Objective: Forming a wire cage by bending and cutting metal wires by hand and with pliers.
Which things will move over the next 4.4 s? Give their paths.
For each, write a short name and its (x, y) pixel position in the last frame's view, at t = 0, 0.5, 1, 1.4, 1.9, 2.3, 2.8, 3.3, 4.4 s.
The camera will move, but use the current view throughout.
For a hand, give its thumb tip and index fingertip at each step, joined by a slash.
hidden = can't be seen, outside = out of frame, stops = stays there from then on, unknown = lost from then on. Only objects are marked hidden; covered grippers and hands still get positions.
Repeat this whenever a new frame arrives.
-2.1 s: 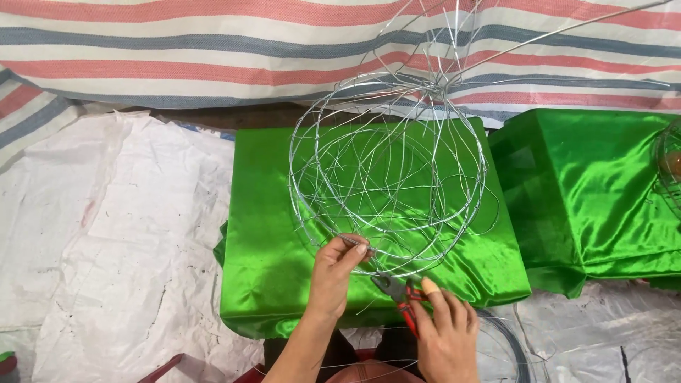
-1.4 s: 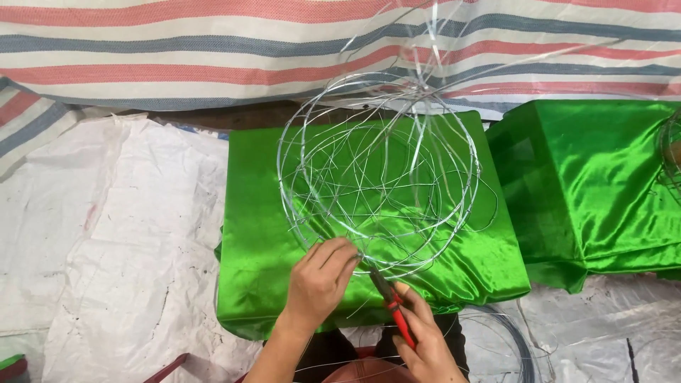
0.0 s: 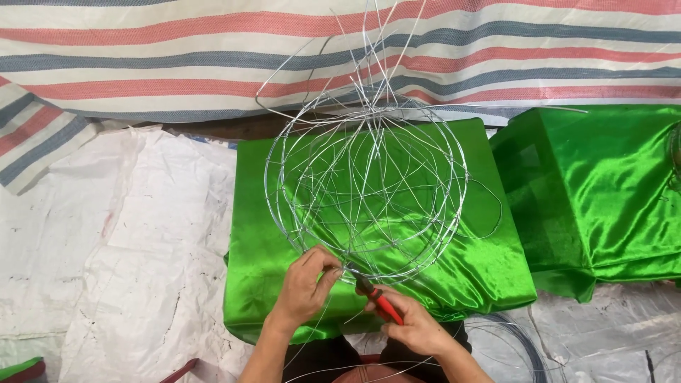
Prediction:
round wire cage: (367, 181) (363, 183) (368, 177) (356, 184) (357, 189) (355, 189) stops
red-handled pliers: (378, 298) (376, 310) (402, 293) (388, 287) (382, 280) (372, 281) (365, 276) (378, 279) (375, 273)
left hand: (339, 270)/(338, 272) (333, 272)/(331, 273) (347, 276)/(342, 266) (340, 270)/(335, 258) (320, 254)/(334, 259) (329, 245)/(333, 258) (330, 244)/(329, 259) (333, 246)/(333, 258) (336, 255)/(341, 269)
right hand: (384, 331)/(367, 311) (391, 341)/(363, 314) (408, 313)/(399, 284) (405, 299)/(396, 277) (397, 289)/(392, 279) (390, 292)/(383, 272) (383, 286)/(376, 278) (396, 297)/(386, 288) (399, 269)/(405, 283)

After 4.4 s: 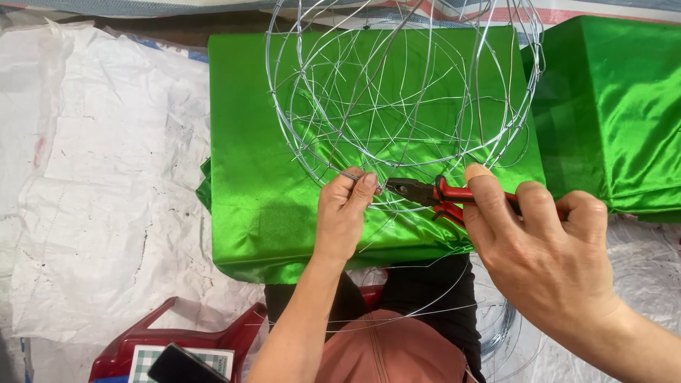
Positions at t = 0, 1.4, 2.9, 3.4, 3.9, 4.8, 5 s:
round wire cage: (402, 83) (400, 75) (407, 80) (414, 82) (415, 84) (427, 90) (422, 89)
red-handled pliers: (444, 197) (469, 184) (459, 246) (448, 227) (445, 229) (453, 225) (453, 232)
left hand: (374, 177)/(377, 195) (374, 164)/(376, 180) (378, 154)/(390, 160) (406, 168)/(411, 176) (409, 170)/(417, 176) (406, 175)/(420, 179) (407, 187)/(420, 183)
right hand: (483, 190)/(488, 208) (501, 181)/(513, 202) (467, 287)/(452, 260) (430, 279)/(417, 230) (428, 278)/(416, 236) (445, 272)/(432, 242) (445, 284)/(435, 260)

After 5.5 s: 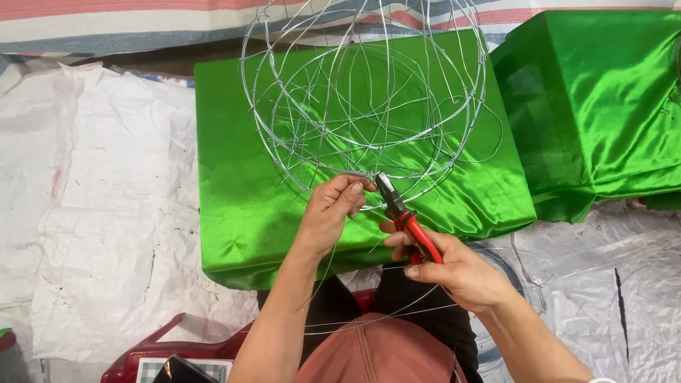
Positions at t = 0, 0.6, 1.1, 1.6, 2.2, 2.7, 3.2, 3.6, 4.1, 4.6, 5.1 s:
round wire cage: (364, 94) (364, 93) (361, 92) (356, 95) (358, 95) (357, 97) (357, 93) (355, 92) (351, 91) stops
red-handled pliers: (406, 221) (406, 218) (403, 219) (413, 223) (411, 215) (411, 214) (422, 236) (424, 194) (422, 188) (421, 187) (413, 191)
left hand: (361, 186)/(372, 189) (355, 168)/(368, 186) (358, 177)/(368, 189) (354, 176)/(371, 185) (356, 178)/(371, 199) (362, 181)/(372, 203) (358, 176)/(360, 209) (361, 175)/(367, 162) (358, 173)/(362, 166) stops
right hand: (407, 275)/(387, 242) (408, 271)/(386, 234) (403, 271)/(383, 237) (413, 270)/(397, 242) (428, 264)/(399, 240) (424, 261)/(399, 244) (434, 282)/(416, 237) (437, 194)/(444, 187) (455, 184)/(451, 179) (446, 180)/(450, 172) (432, 185)/(448, 204)

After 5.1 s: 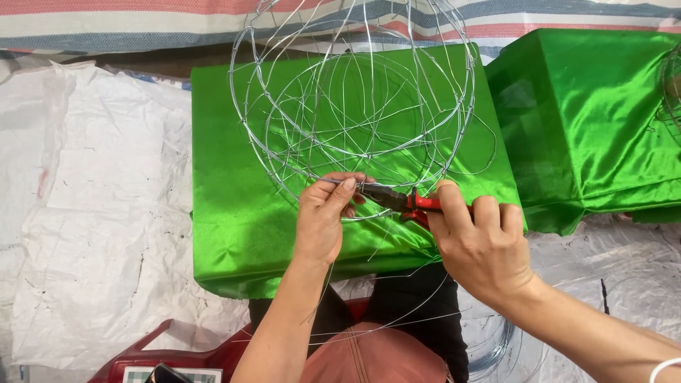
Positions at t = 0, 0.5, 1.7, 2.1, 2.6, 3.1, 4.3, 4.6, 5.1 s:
round wire cage: (352, 101) (359, 100) (363, 99) (360, 99) (354, 95) (349, 87) (349, 100) (349, 97) (342, 100)
red-handled pliers: (415, 204) (425, 200) (440, 203) (439, 202) (422, 193) (424, 178) (447, 200) (420, 239) (391, 226)
left hand: (355, 183)/(360, 179) (363, 186)/(370, 183) (372, 201)/(359, 182) (368, 194)/(357, 178) (355, 183)/(352, 163) (356, 182)/(364, 161) (364, 184)/(355, 165) (358, 182)/(351, 174) (348, 184)/(347, 181)
right hand: (434, 200)/(450, 219) (442, 227)/(436, 224) (484, 223)/(465, 216) (472, 207)/(461, 198) (458, 196)/(445, 185) (454, 170)/(454, 180) (499, 205)/(482, 206) (436, 283)/(414, 257) (385, 283)/(368, 235)

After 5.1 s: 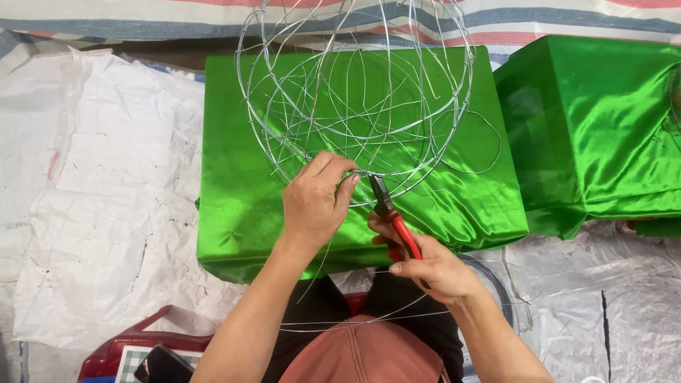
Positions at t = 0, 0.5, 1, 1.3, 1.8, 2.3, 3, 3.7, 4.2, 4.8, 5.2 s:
round wire cage: (354, 91) (359, 84) (358, 79) (357, 77) (358, 77) (359, 78) (356, 80) (353, 78) stops
red-handled pliers: (395, 219) (410, 218) (388, 235) (379, 235) (373, 236) (367, 225) (368, 218) (378, 220) (370, 228) (366, 225) (365, 225)
left hand: (356, 174)/(354, 171) (362, 176)/(360, 176) (362, 173)/(362, 173) (355, 170)/(361, 170) (352, 175)/(358, 170) (355, 183)/(353, 160) (352, 188)/(354, 166) (354, 184)/(354, 159) (351, 186)/(363, 161) (350, 182)/(364, 172) (354, 180)/(365, 171)
right hand: (387, 274)/(372, 227) (417, 275)/(387, 232) (377, 279)/(370, 231) (361, 270)/(358, 229) (362, 275)/(355, 232) (343, 270)/(355, 221) (340, 267)/(334, 225) (364, 262)/(342, 243) (347, 273)/(342, 238) (341, 267)/(328, 241) (340, 267)/(329, 241)

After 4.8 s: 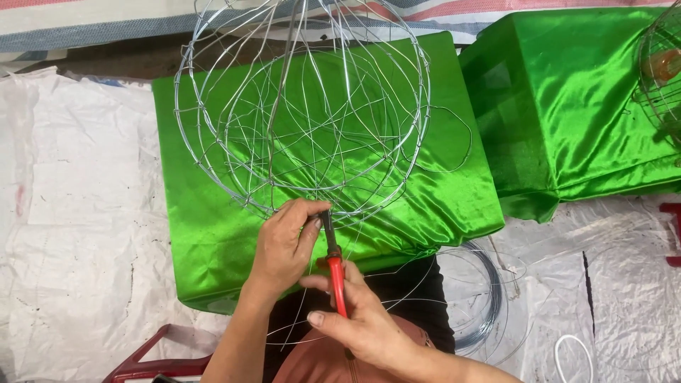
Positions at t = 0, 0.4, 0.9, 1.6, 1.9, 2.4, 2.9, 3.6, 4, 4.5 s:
red-handled pliers: (335, 264) (334, 264) (335, 266) (338, 265) (337, 265) (338, 259) (337, 266) (341, 266) (387, 258) (457, 199)
left hand: (315, 220)/(327, 208) (318, 218)/(329, 207) (317, 218)/(330, 207) (320, 216)/(330, 204) (319, 218)/(330, 203) (316, 222)/(328, 197) (318, 222)/(330, 204) (317, 219)/(329, 195) (321, 214)/(319, 190) (281, 244)/(278, 230)
right hand: (312, 318)/(300, 284) (311, 317)/(300, 283) (310, 319)/(299, 289) (315, 314)/(302, 289) (314, 312)/(301, 291) (313, 312)/(300, 281) (314, 324)/(300, 293) (322, 322)/(308, 296) (408, 271)/(398, 257) (439, 231)/(454, 207)

